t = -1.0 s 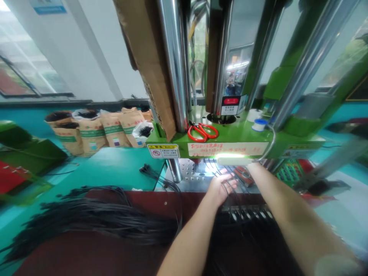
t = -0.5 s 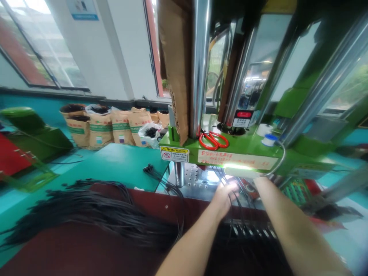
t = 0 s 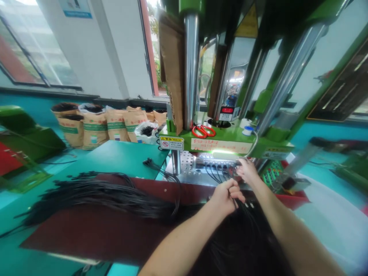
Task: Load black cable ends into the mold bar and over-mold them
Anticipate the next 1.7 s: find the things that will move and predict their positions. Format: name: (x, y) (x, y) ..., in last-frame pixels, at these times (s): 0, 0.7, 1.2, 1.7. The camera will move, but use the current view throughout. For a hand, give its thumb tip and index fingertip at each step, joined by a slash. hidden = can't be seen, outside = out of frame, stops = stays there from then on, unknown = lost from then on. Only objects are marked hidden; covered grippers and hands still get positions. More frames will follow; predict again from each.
metal mold bar: (219, 162) (224, 180) (226, 184) (220, 181)
bunch of black cables: (231, 189) (158, 174) (170, 174) (172, 174)
left hand: (236, 180)/(236, 185) (123, 162)/(128, 160) (144, 156)/(147, 158) (220, 249)/(220, 224)
right hand: (236, 156)/(238, 161) (245, 175)/(246, 178) (246, 189)/(243, 187) (259, 202)/(246, 199)

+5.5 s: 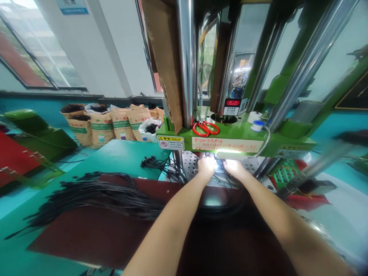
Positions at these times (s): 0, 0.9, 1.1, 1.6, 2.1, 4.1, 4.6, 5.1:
bunch of black cables: (233, 201) (237, 200) (238, 197) (238, 197) (238, 194) stops
left hand: (211, 160)/(211, 160) (217, 159)/(216, 158) (217, 159)/(216, 157) (220, 164)/(217, 161) (216, 162)/(214, 153) (156, 262)/(150, 248) stops

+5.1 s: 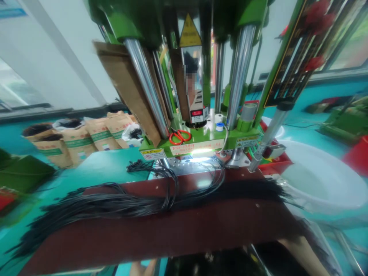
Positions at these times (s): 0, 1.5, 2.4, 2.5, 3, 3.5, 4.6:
bunch of black cables: hidden hidden (230, 184) (233, 181) (237, 186) (246, 206) (248, 236)
left hand: (156, 245)/(148, 241) (212, 273)/(214, 234) (229, 187)/(232, 188) (231, 185)/(232, 185) (238, 191)/(232, 192) (227, 196)/(229, 197) (250, 239)/(246, 239)
right hand: (272, 227)/(271, 210) (276, 233)/(274, 218) (282, 235)/(275, 211) (283, 233)/(277, 209) (307, 223)/(301, 209) (284, 213)/(278, 208) (233, 219)/(222, 207)

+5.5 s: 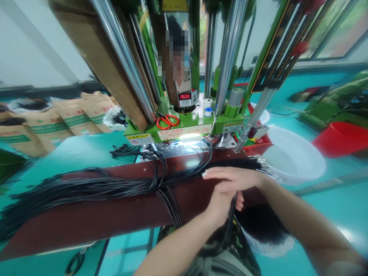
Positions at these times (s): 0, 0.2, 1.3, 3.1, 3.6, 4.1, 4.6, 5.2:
metal mold bar: hidden hidden (232, 164) (223, 165) (223, 165) (222, 164) (223, 167) (221, 169)
bunch of black cables: (231, 213) (223, 208) (220, 216) (216, 213) (216, 212) (216, 213) (215, 214) (215, 216)
left hand: (237, 182)/(241, 196) (231, 179)/(229, 186) (236, 183)/(232, 184) (222, 172)/(218, 178) (225, 173)/(220, 180) (223, 173)/(220, 181) (216, 170)/(216, 178) (217, 172)/(216, 181)
right hand: (219, 190)/(204, 181) (213, 161)/(204, 163) (240, 174)/(236, 180) (233, 180)/(228, 173) (233, 180)/(229, 173) (232, 181)/(229, 173) stops

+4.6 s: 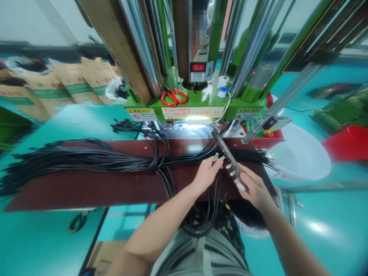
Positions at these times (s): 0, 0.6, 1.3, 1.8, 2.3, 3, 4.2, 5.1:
metal mold bar: (228, 156) (226, 158) (225, 159) (223, 160) (221, 162) (219, 163) (211, 143) (207, 138)
bunch of black cables: (214, 201) (213, 202) (214, 204) (213, 205) (212, 206) (212, 207) (219, 181) (215, 167)
left hand: (221, 159)/(219, 166) (222, 160)/(219, 169) (215, 157)/(211, 165) (218, 157)/(212, 166) (207, 152)/(208, 161) (207, 155)/(205, 161) (203, 176)/(205, 176) (193, 139)/(194, 141)
right hand: (238, 171)/(234, 164) (237, 172)/(231, 164) (237, 174)/(231, 165) (236, 175)/(230, 166) (235, 176)/(228, 167) (233, 177)/(227, 167) (228, 142)/(221, 144) (226, 133)/(223, 134)

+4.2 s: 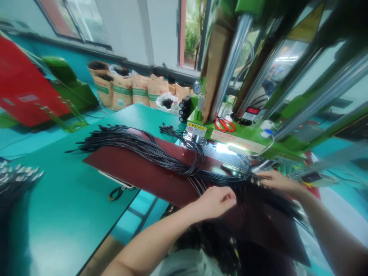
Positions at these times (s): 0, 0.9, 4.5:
metal mold bar: (244, 174) (240, 168) (223, 165)
bunch of black cables: (244, 215) (242, 199) (228, 201)
left hand: (234, 201)/(235, 203) (225, 163)/(224, 165) (252, 159)/(257, 163)
right hand: (259, 180)/(250, 179) (257, 170)/(252, 169) unknown

